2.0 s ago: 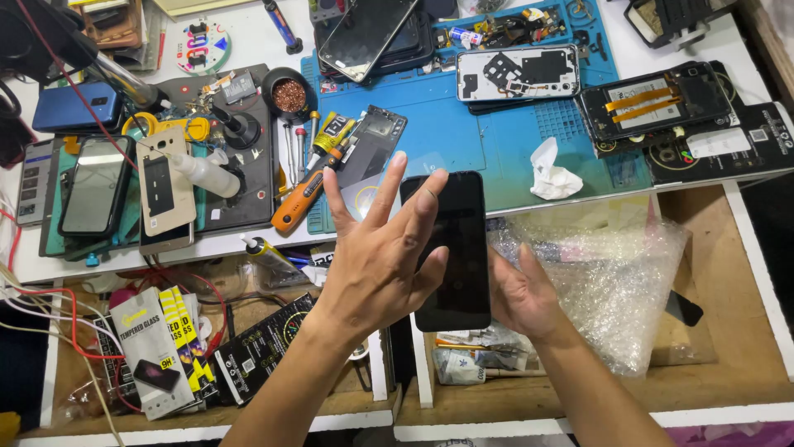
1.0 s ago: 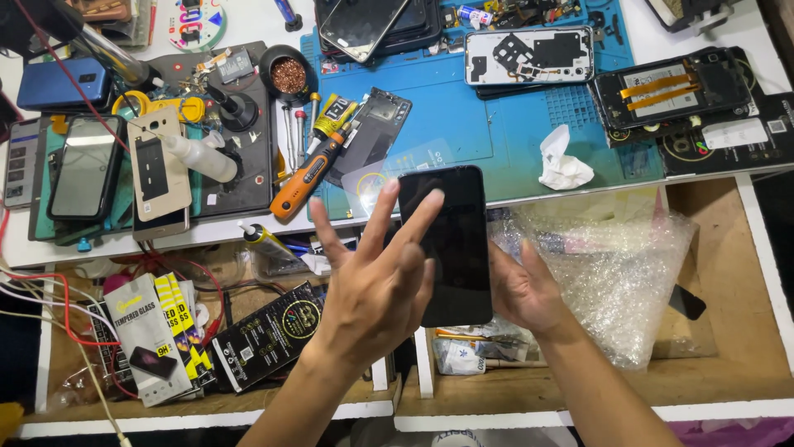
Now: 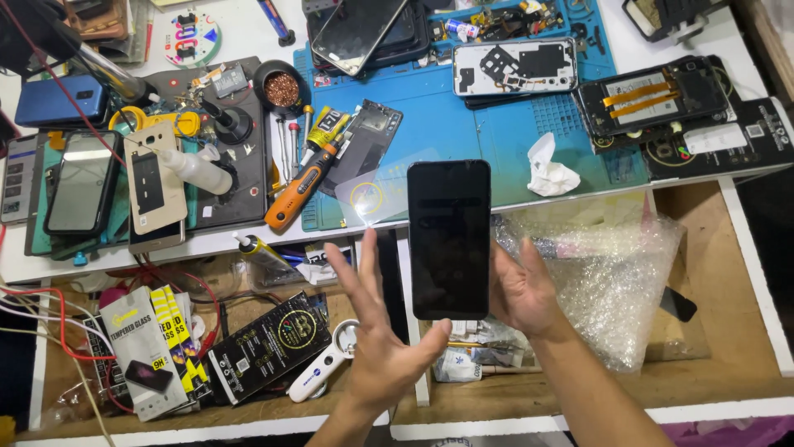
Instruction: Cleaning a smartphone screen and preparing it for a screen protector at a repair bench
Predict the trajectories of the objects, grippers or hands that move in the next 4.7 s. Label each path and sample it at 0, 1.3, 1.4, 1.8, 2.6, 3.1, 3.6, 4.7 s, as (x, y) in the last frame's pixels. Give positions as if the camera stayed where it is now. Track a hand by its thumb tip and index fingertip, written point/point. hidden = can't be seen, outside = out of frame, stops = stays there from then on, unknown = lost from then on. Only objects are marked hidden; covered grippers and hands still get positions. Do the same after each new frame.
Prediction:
black smartphone: (449, 240) (444, 248) (444, 248) (429, 254) (448, 242) stops
left hand: (443, 320)/(327, 246) (459, 328)/(362, 247) (458, 329)/(372, 245) (453, 306)/(372, 231) (423, 324)/(442, 307) (452, 379)/(434, 359) (452, 367)/(474, 328) (429, 373)/(443, 333)
right hand: (528, 238)/(451, 223) (525, 242)/(452, 227) (513, 247)/(459, 234) (504, 249)/(435, 233) (526, 235)/(449, 225) stops

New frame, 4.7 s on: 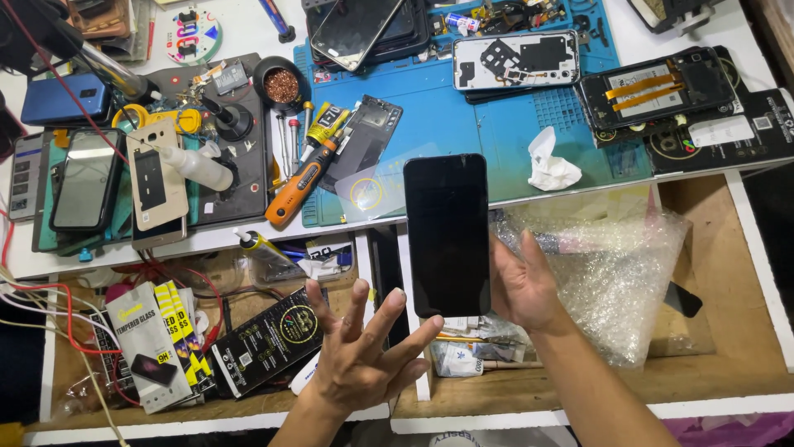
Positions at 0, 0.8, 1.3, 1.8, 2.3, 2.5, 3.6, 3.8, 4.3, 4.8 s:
left hand: (428, 364)/(443, 324) (418, 327)/(430, 303) (427, 345)/(448, 314) (396, 300)/(402, 281) (412, 366)/(438, 328) (407, 367)/(443, 330) (376, 293)/(380, 302) (426, 319)/(433, 320) (386, 311)/(373, 287) (422, 314)/(409, 253)

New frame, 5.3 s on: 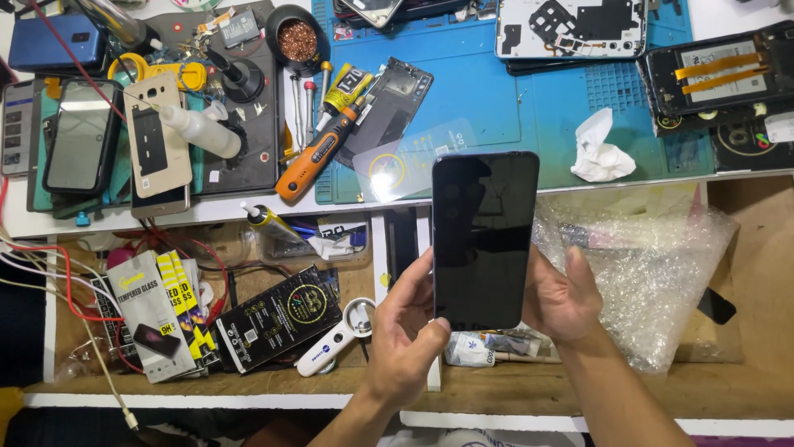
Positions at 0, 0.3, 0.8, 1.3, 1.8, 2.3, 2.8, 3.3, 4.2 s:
left hand: (445, 319)/(438, 248) (449, 322)/(435, 250) (476, 323)/(425, 236) (453, 331)/(430, 233) (491, 324)/(400, 221) (488, 277)/(382, 186) (431, 269)/(389, 209) (488, 375)/(503, 332) (481, 380)/(497, 333)
right hand: (575, 248)/(486, 231) (571, 253)/(488, 237) (569, 252)/(476, 221) (566, 247)/(480, 215) (571, 244)/(479, 209) (567, 245)/(474, 208) (574, 241)/(482, 207) stops

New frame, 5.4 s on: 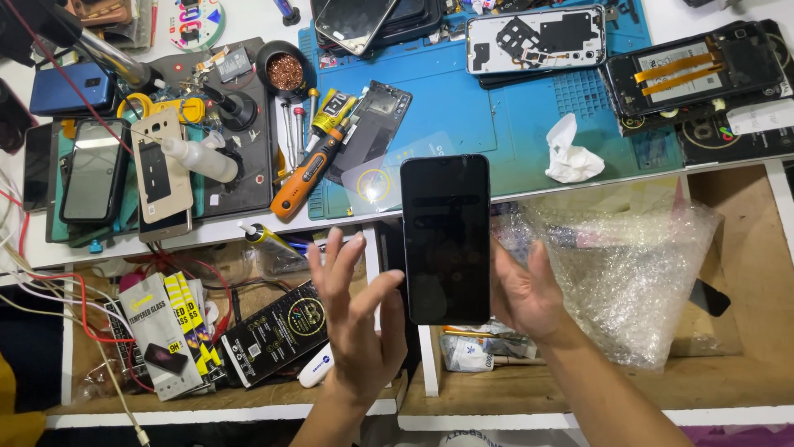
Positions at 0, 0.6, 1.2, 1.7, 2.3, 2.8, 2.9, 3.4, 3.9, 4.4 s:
black smartphone: (447, 240) (433, 260) (449, 243) (452, 238) (448, 239) (449, 239) stops
left hand: (383, 284)/(398, 277) (377, 228)/(450, 205) (436, 296)/(407, 212) (459, 322)/(403, 216) (452, 265)/(388, 192) (396, 272)/(378, 219) (398, 274)/(386, 224) (422, 298)/(407, 235) (427, 309)/(396, 228) (444, 301)/(374, 227)
right hand: (539, 240)/(459, 217) (545, 254)/(446, 238) (551, 246)/(453, 217) (552, 244)/(457, 215) (550, 247)/(458, 220) (547, 246)/(458, 220) (549, 245)/(456, 217) (554, 248)/(459, 225) (562, 249)/(464, 229) (547, 254)/(455, 225)

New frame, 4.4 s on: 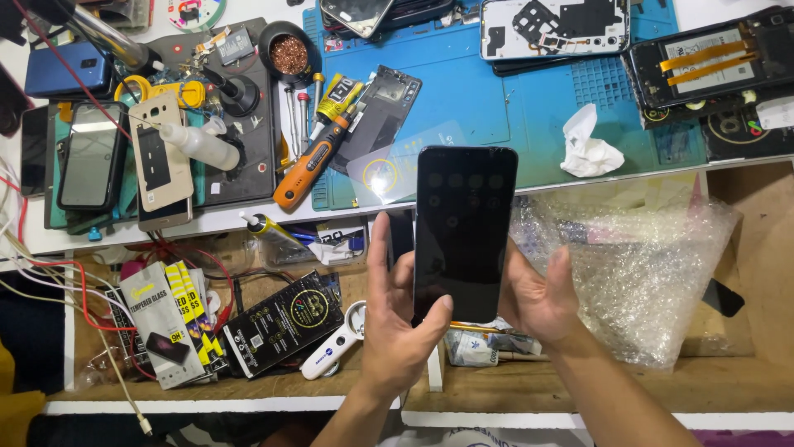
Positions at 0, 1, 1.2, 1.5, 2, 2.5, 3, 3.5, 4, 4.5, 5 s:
black smartphone: (463, 235) (462, 237) (453, 241) (461, 237) (461, 238) (458, 239) (458, 241) (450, 249) (460, 237) stops
left hand: (452, 297)/(379, 218) (449, 322)/(386, 216) (446, 285)/(375, 199) (397, 249)/(368, 190) (391, 264)/(382, 205) (444, 310)/(394, 211) (414, 261)/(371, 189) (410, 233)/(365, 153) (482, 308)/(414, 202) (480, 299)/(418, 206) (454, 302)/(417, 208)

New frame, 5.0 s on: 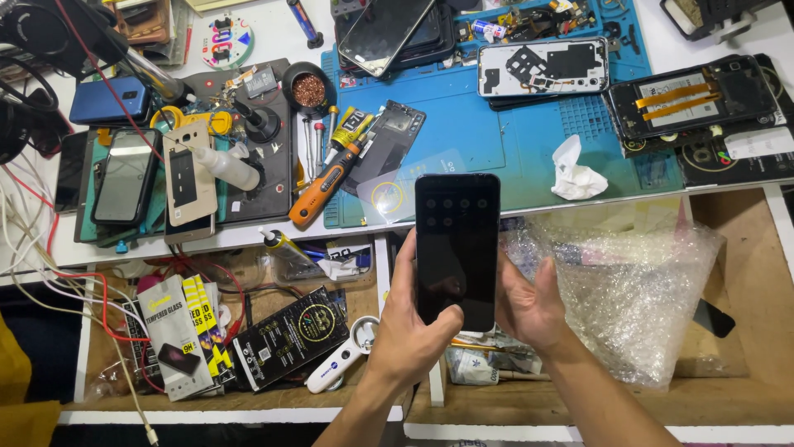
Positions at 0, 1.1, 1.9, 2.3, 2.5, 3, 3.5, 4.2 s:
left hand: (454, 307)/(420, 223) (380, 252)/(439, 222) (451, 301)/(446, 269) (457, 302)/(446, 272) (458, 299)/(444, 264) (480, 306)/(419, 228) (478, 307)/(418, 229) (435, 272)/(410, 214)
right hand: (548, 258)/(465, 231) (553, 262)/(456, 246) (560, 261)/(466, 235) (559, 262)/(462, 240) (559, 261)/(462, 237) stops

